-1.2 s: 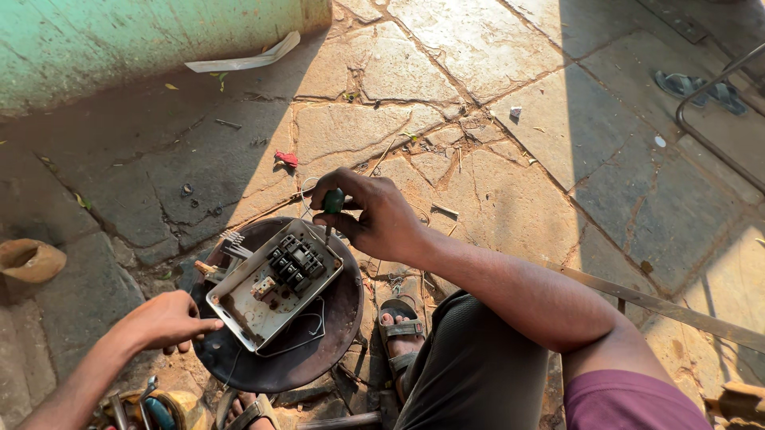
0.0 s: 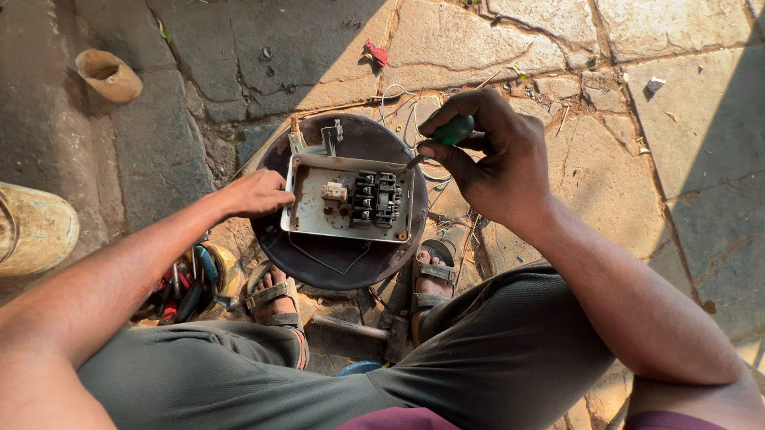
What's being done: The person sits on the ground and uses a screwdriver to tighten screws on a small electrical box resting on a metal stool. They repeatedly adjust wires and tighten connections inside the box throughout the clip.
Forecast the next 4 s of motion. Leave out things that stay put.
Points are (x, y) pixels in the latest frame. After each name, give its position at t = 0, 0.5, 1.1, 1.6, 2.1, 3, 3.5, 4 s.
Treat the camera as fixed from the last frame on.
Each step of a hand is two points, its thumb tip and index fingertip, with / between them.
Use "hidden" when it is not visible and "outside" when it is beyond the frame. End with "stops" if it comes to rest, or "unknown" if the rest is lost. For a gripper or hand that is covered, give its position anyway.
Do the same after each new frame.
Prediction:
green-handled screwdriver: (442, 137) (429, 140) (416, 147) (413, 164) (414, 161) (415, 152) (411, 159) (413, 162)
left hand: (294, 197)/(271, 205) (330, 177)/(324, 167) (406, 175)/(415, 171) (407, 186)/(407, 182) (405, 187)/(414, 181) (413, 175)/(420, 169) (412, 183)/(411, 183) (408, 185)/(414, 182)
right hand: (424, 144)/(437, 119) (407, 152)/(420, 129) (401, 171)/(419, 115) (413, 171)/(415, 148) (413, 166)/(420, 145) (400, 166)/(439, 120) (417, 170)/(422, 126) (401, 163)/(433, 153)

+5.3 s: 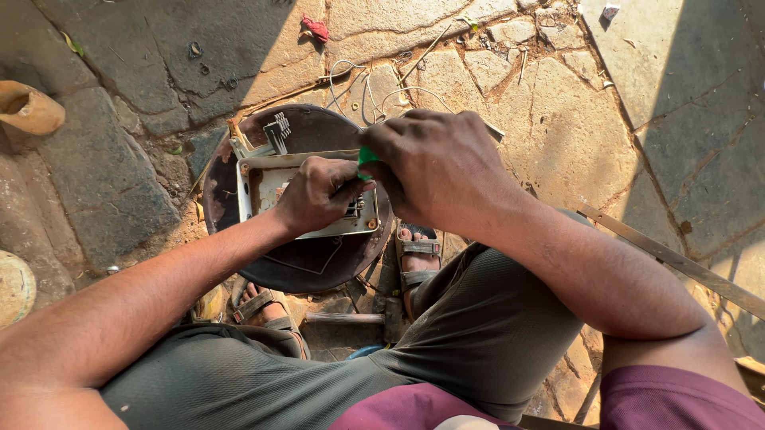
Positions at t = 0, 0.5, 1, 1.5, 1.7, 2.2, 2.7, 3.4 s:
green-handled screwdriver: (365, 164) (364, 162) (365, 158) (363, 182) (361, 182) (365, 182) (372, 177) (368, 187)
left hand: (372, 186)/(369, 179) (366, 184)/(375, 180) (371, 181)/(369, 180) (371, 199)/(368, 186) stops
right hand: (365, 167)/(381, 152) (363, 181)/(403, 161) (366, 165)/(385, 145) (377, 198)/(348, 160) (379, 204)/(349, 159) (387, 199)/(356, 159) (368, 200)/(386, 163) (362, 214)/(371, 157)

